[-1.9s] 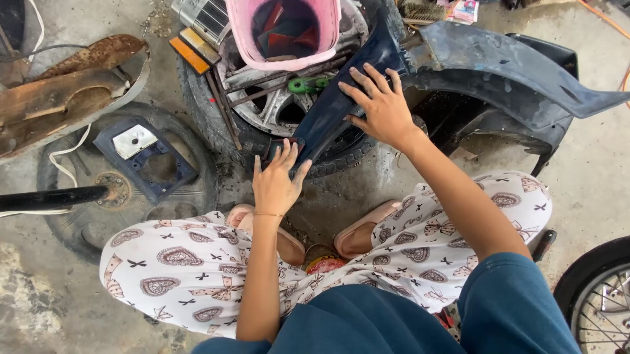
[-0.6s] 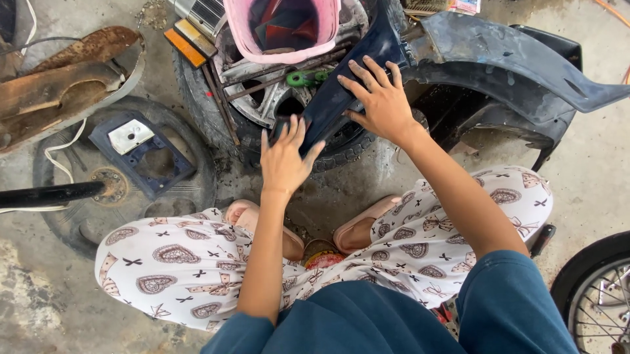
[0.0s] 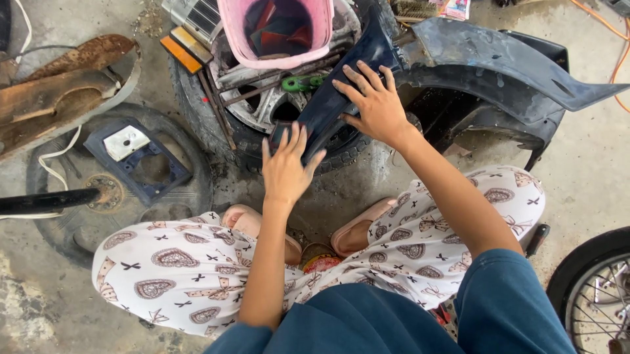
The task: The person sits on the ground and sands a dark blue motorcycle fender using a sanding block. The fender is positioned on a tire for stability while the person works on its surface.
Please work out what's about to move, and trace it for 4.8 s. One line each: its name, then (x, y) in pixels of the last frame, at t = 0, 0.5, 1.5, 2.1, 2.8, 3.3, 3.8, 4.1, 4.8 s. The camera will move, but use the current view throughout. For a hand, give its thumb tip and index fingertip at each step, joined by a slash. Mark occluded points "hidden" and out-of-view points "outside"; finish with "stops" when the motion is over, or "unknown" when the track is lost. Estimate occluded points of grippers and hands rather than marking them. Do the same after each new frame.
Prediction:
folded maroon sandpaper: (288, 133) (283, 146) (504, 121) (494, 116) (396, 113) (372, 82) (334, 110) (322, 126) (323, 127)
dark blue motorcycle fender: (346, 86) (347, 87) (370, 99) (370, 99) (370, 99) (370, 99) (340, 86) stops
left hand: (325, 153)/(303, 125) (303, 158)/(293, 142) (504, 94)/(498, 87) (479, 110)/(473, 91) (387, 101)/(376, 92) (316, 123)/(291, 98) (309, 161)/(285, 128) (312, 156)/(288, 125) (313, 158)/(292, 127)
right hand: (340, 117)/(335, 80) (340, 118)/(336, 83) (531, 107)/(536, 103) (511, 107)/(524, 103) (415, 99)/(410, 97) (371, 92)/(375, 77) (325, 136)/(315, 125) (322, 146)/(306, 135) (321, 151)/(305, 140)

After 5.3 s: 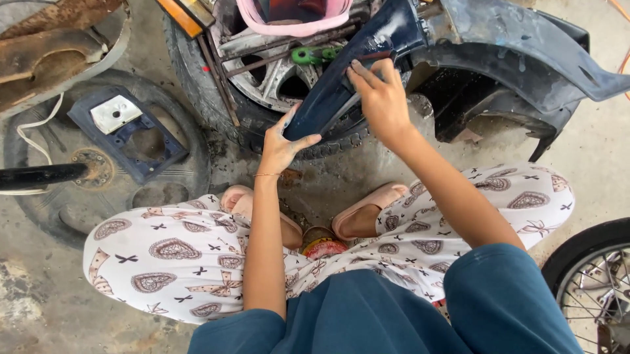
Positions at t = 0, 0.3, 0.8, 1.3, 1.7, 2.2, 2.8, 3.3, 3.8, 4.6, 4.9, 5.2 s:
folded maroon sandpaper: (372, 61) (357, 76) (344, 94) (362, 78) (382, 65) (390, 68) (358, 79) (429, 51) (359, 78) (359, 84) (366, 79) (374, 58)
dark blue motorcycle fender: (354, 61) (357, 61) (357, 58) (355, 58) (356, 60) (356, 62) (351, 63) (353, 63) (356, 62) (345, 70) stops
right hand: (361, 81)/(352, 67) (346, 98)/(336, 91) (337, 109)/(328, 103) (356, 96)/(347, 95) (386, 79)/(364, 72) (374, 90)/(367, 80) (375, 86)/(366, 70) (433, 45)/(437, 39) (363, 97)/(353, 88) (355, 109)/(354, 110) (363, 96)/(358, 86) (369, 79)/(362, 59)

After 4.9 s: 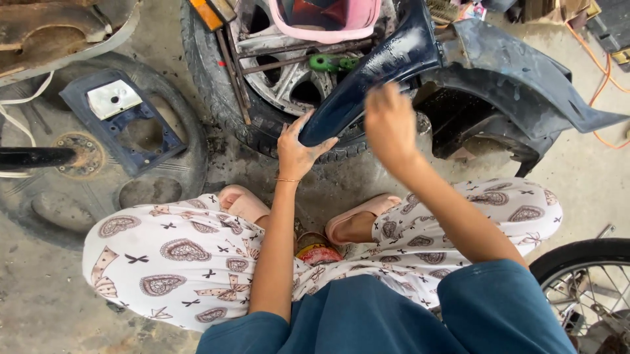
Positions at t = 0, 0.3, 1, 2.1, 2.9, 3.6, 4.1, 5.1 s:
folded maroon sandpaper: (384, 90) (397, 71) (355, 86) (372, 104) (420, 64) (435, 59) (406, 51) (367, 77)
dark blue motorcycle fender: (369, 76) (369, 78) (380, 74) (384, 75) (385, 71) (382, 75) (377, 69) (379, 75)
left hand: (335, 139)/(313, 111) (335, 139)/(314, 111) (338, 140)/(314, 111) (338, 140)/(276, 97) (343, 141)/(317, 99) (343, 107)/(308, 79) (337, 136)/(306, 112) (330, 138)/(304, 120)
right hand: (379, 107)/(375, 96) (389, 91)/(385, 71) (331, 133)/(336, 89) (343, 153)/(350, 107) (414, 87)/(411, 64) (395, 82)/(419, 46) (371, 98)/(383, 53) (338, 124)/(347, 80)

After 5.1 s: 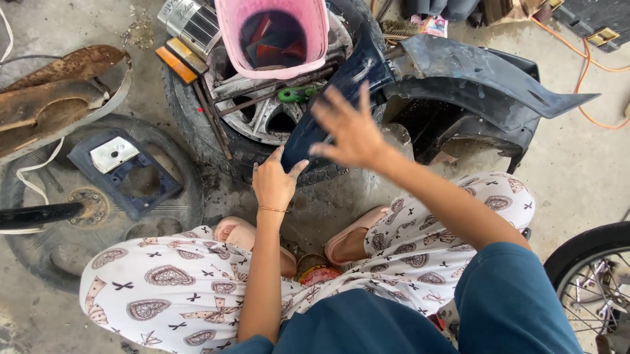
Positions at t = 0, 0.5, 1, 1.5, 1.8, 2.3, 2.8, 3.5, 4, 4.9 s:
folded maroon sandpaper: (326, 101) (346, 112) (353, 112) (368, 102) (350, 107) (330, 125) (305, 143) (289, 154) (312, 113) (289, 141)
left hand: (305, 161)/(281, 147) (307, 160)/(282, 148) (307, 161)/(282, 149) (307, 162)/(282, 149) (304, 164)/(284, 147) (304, 164)/(283, 144) (299, 168)/(272, 138) (294, 166)/(259, 141) (297, 168)/(262, 144) (296, 166)/(266, 146)
right hand: (306, 147)/(311, 107) (332, 130)/(331, 114) (333, 122)/(337, 112) (349, 109)/(353, 103) (338, 116)/(340, 110) (316, 132)/(318, 129) (297, 149)/(294, 141) (283, 163)/(280, 156) (303, 118)/(303, 107) (285, 155)/(281, 144)

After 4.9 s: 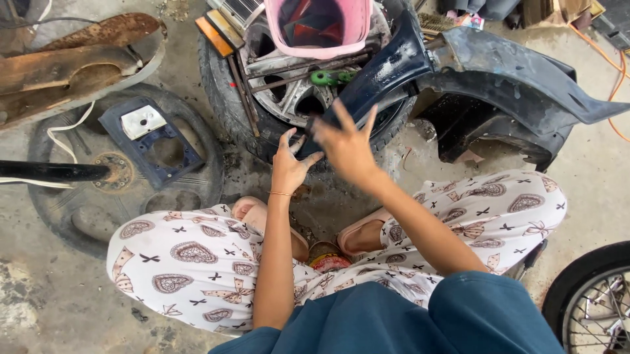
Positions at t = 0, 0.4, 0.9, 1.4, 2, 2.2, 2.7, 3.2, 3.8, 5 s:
folded maroon sandpaper: (319, 125) (319, 141) (340, 106) (327, 121) (340, 107) (316, 142) (345, 104) (315, 143) (347, 95) (326, 129)
right hand: (314, 139)/(311, 128) (311, 149)/(312, 142) (333, 114)/(332, 104) (322, 130)/(318, 122) (336, 113)/(335, 105) (311, 151)/(310, 146) (339, 110)/(340, 104) (308, 153)/(306, 148) (344, 99)/(342, 95) (318, 140)/(316, 133)

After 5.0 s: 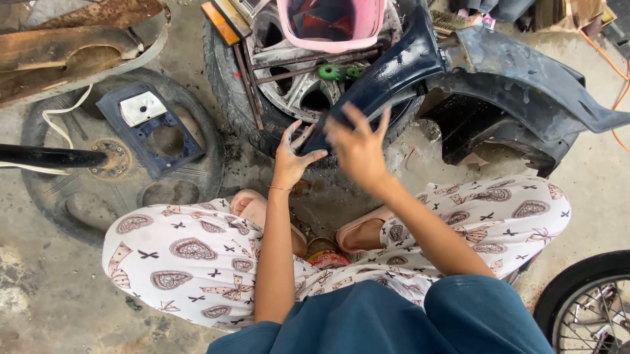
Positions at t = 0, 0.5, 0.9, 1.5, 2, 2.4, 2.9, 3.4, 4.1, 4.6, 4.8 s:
folded maroon sandpaper: (334, 125) (360, 119) (372, 104) (352, 130) (371, 104) (353, 117) (370, 125) (315, 122) (335, 133) (325, 136) (354, 114)
left hand: (331, 150)/(304, 121) (328, 152)/(298, 117) (328, 151)/(300, 118) (329, 151)/(301, 119) (329, 151)/(303, 120) (329, 149)/(303, 118) (337, 135)/(330, 114) (321, 124)/(318, 118) (342, 134)/(340, 129) (331, 136)/(328, 132) (357, 114)/(355, 109)
right hand: (326, 136)/(324, 128) (357, 120)/(353, 113) (364, 116)/(363, 109) (344, 134)/(344, 127) (364, 114)/(369, 103) (347, 129)/(349, 120) (385, 112)/(371, 116) (385, 110)/(391, 102) (372, 106)/(370, 114) stops

